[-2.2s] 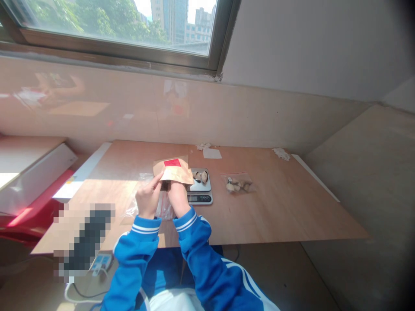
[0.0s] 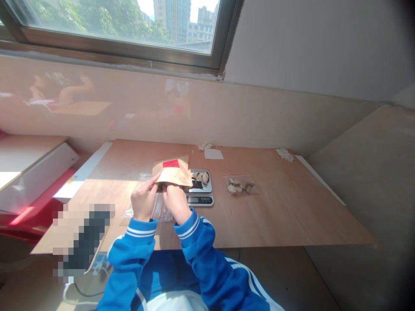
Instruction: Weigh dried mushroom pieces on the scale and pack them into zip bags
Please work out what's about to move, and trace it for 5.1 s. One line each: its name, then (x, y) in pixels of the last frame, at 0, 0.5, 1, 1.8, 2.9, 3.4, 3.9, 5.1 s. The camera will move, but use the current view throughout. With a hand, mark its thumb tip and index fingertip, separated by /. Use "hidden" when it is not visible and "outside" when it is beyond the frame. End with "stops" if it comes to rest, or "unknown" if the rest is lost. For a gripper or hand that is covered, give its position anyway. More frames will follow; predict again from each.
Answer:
brown paper pouch with red label: (172, 174) (172, 173) (171, 174) (171, 175) (163, 171) (164, 171) (164, 172) (160, 154)
flat tan dried mushroom piece: hidden (169, 191) (212, 188) (205, 184) (205, 185) (205, 185) (205, 185) (212, 187)
left hand: (156, 183)/(157, 175) (155, 182)/(157, 175) (153, 180)/(155, 174) (153, 180)/(154, 174) (150, 183)/(151, 176) (151, 184)/(153, 176) (152, 182)/(153, 175) (145, 149)/(142, 144)
right hand: (165, 187)/(162, 184) (176, 193)/(167, 190) (213, 191)/(212, 191) (217, 192)/(209, 189) (155, 180)/(155, 169) (157, 182)/(157, 170) unknown

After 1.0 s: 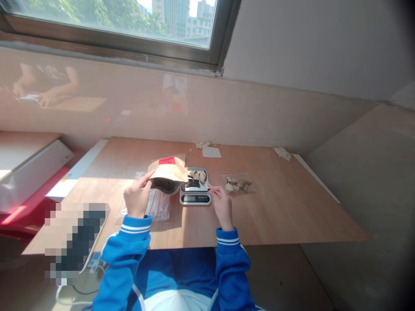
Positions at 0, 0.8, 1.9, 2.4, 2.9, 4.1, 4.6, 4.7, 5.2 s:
brown paper pouch with red label: (168, 173) (168, 173) (159, 170) (161, 170) (161, 170) (157, 151) (156, 151) (155, 150) (152, 150)
flat tan dried mushroom piece: (209, 187) (202, 182) (202, 184) (202, 184) (202, 184) (209, 185) (216, 194) stops
two-tone dried mushroom piece: hidden hidden hidden hidden hidden (216, 188) (231, 195) (232, 195) (225, 189)
left hand: (149, 179)/(151, 172) (149, 179)/(150, 172) (146, 182)/(147, 175) (148, 183)/(149, 174) (148, 180)/(149, 174) (140, 147)/(138, 142) (130, 142)/(129, 139) (127, 143)/(128, 139) (136, 154)/(132, 153)
right hand: (210, 190)/(209, 190) (214, 191)/(206, 187) (152, 179)/(151, 167) (154, 180)/(154, 168) unknown

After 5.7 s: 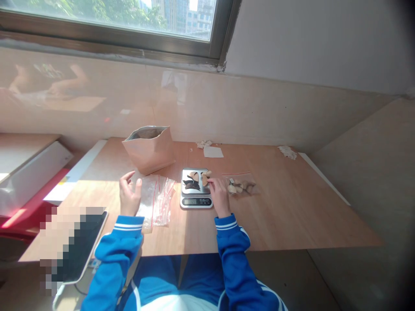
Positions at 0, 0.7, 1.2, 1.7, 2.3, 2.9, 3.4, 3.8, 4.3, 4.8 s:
clear zip bag with red seal: hidden hidden hidden (167, 200) (169, 190) (169, 191) (169, 193) (169, 192) (169, 192) (172, 193)
dark dried mushroom piece: (191, 185) (191, 185) (191, 185) (191, 185) (191, 185) (191, 185) (191, 185) (191, 185) (193, 184) (180, 186)
two-tone dried mushroom piece: (205, 180) (202, 181) (202, 181) (202, 181) (202, 181) (202, 181) (176, 193) (174, 192) (174, 194) (176, 197)
left hand: (140, 180)/(133, 173) (157, 205)/(154, 208) (153, 204)/(152, 209) (174, 209)/(175, 211) (167, 184)/(164, 191) (167, 184)/(166, 191) (166, 187)/(165, 194) (163, 187)/(165, 192) (162, 188)/(165, 193) (166, 190)/(169, 191)
right hand: (211, 183)/(206, 183) (222, 205)/(217, 197) (223, 205)/(218, 198) (182, 204)/(180, 204) (205, 185)/(200, 178) (203, 183)/(202, 183) (195, 183)/(189, 180) (193, 191)/(190, 188) (200, 191)/(196, 189) (186, 192)/(180, 190)

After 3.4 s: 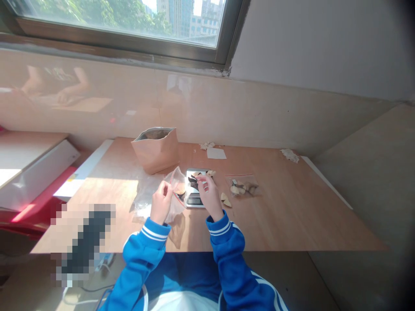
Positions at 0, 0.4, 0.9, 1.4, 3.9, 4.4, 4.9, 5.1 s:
clear zip bag with red seal: (174, 192) (174, 190) (175, 191) (177, 192) (180, 200) (180, 202) (183, 197) (187, 200)
left hand: (172, 186)/(171, 193) (169, 186)/(171, 190) (168, 187)/(170, 192) (172, 189)/(174, 190) (176, 193)/(177, 191) (177, 196)/(174, 202) (179, 196)/(179, 201) (174, 194)/(172, 192)
right hand: (199, 183)/(194, 180) (196, 191)/(194, 188) (204, 190)/(200, 189) (191, 191)/(185, 189) (180, 187)/(178, 183) (185, 190)/(177, 188) (193, 200)/(190, 192) (204, 196)/(194, 194)

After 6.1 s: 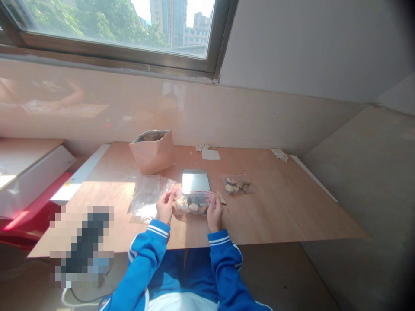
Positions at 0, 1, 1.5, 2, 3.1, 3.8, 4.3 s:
left hand: (175, 192)/(175, 192) (179, 195)/(178, 196) (178, 195)/(177, 195) (180, 198)/(180, 198) (184, 200)/(183, 198) (187, 202)/(185, 200) (190, 203)/(190, 202)
right hand: (213, 197)/(208, 194) (209, 196)/(207, 195) (207, 196)/(206, 196) (206, 198)/(205, 197) (203, 200)/(202, 200) (199, 202)/(199, 202) (196, 202)/(196, 203)

